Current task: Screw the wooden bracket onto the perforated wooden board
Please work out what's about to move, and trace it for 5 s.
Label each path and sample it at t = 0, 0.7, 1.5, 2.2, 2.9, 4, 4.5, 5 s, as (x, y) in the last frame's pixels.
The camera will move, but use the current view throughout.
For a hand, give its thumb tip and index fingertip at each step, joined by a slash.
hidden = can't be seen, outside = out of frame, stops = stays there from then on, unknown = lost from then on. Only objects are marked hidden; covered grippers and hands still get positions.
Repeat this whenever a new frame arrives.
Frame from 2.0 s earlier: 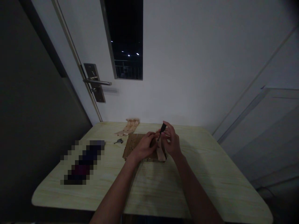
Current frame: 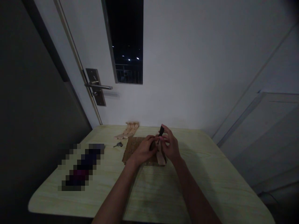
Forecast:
left hand: (157, 148)/(161, 140) (157, 148)/(161, 141) (157, 149)/(160, 141) (158, 148)/(160, 141) (158, 148)/(161, 140) (158, 141)/(160, 135) stops
right hand: (160, 138)/(162, 126) (160, 138)/(161, 127) (160, 137)/(160, 127) (159, 137)/(161, 126) (160, 137)/(162, 125) (161, 131)/(163, 120) (160, 130)/(162, 120) (158, 130)/(163, 120)

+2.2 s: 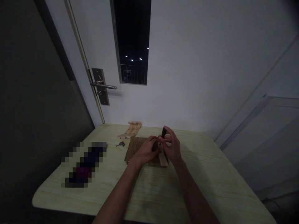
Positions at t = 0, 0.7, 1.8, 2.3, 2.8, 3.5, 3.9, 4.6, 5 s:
small black-handled screwdriver: (164, 134) (164, 133) (165, 127) stops
left hand: (160, 149)/(163, 142) (160, 149)/(163, 142) (161, 142)/(163, 136) stops
right hand: (161, 138)/(164, 128) (163, 138)/(165, 127) (164, 132)/(166, 121) (163, 131)/(165, 121) (161, 131)/(165, 121) (163, 125)/(162, 121) (160, 126)/(162, 127) (159, 125)/(160, 128) (159, 125)/(161, 129)

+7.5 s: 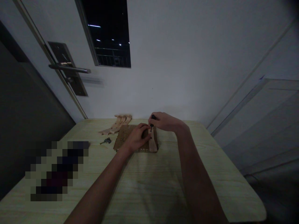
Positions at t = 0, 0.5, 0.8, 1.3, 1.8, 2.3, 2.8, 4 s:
right hand: (150, 120)/(151, 125) (147, 117)/(149, 119) (150, 119)/(147, 119) (152, 120)/(149, 120) (147, 121)/(143, 122) (145, 120)/(146, 124) (153, 117)/(152, 120) (153, 119)/(152, 118)

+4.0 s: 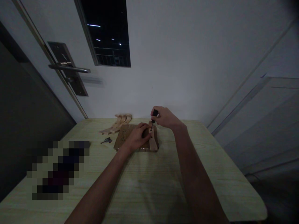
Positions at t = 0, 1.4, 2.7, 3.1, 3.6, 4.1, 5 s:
right hand: (153, 118)/(152, 117) (154, 119)/(150, 118) (154, 119)/(148, 118) (152, 118)/(151, 118) (149, 119)/(146, 120) (152, 120)/(150, 120) (148, 123)/(146, 122)

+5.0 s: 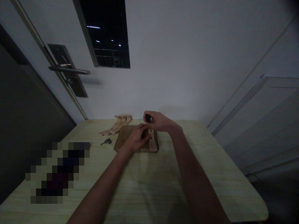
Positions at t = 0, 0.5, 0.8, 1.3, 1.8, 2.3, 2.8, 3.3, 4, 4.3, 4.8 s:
left hand: (150, 135)/(152, 130) (150, 135)/(152, 129) (150, 135)/(153, 129) (149, 131)/(153, 127) (154, 129)/(151, 128) (152, 128)/(151, 128) (150, 132)/(150, 131) stops
right hand: (148, 124)/(146, 123) (148, 122)/(149, 122) (149, 122)/(152, 121) (148, 121)/(151, 121) (148, 120)/(151, 121) (149, 118)/(150, 117) (148, 119)/(150, 118) (148, 118)/(153, 118) (150, 116)/(149, 118) (152, 117)/(147, 115) (156, 118)/(149, 118)

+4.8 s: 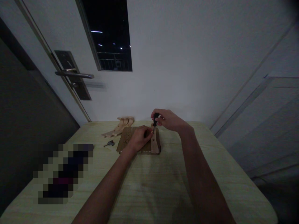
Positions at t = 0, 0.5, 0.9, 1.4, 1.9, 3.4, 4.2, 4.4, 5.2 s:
right hand: (159, 120)/(152, 120) (158, 119)/(151, 117) (154, 119)/(152, 117) (156, 118)/(150, 114) (154, 118)/(154, 116) (152, 120)/(152, 119) (155, 118)/(148, 113) (153, 119)/(145, 114) (152, 120)/(154, 119)

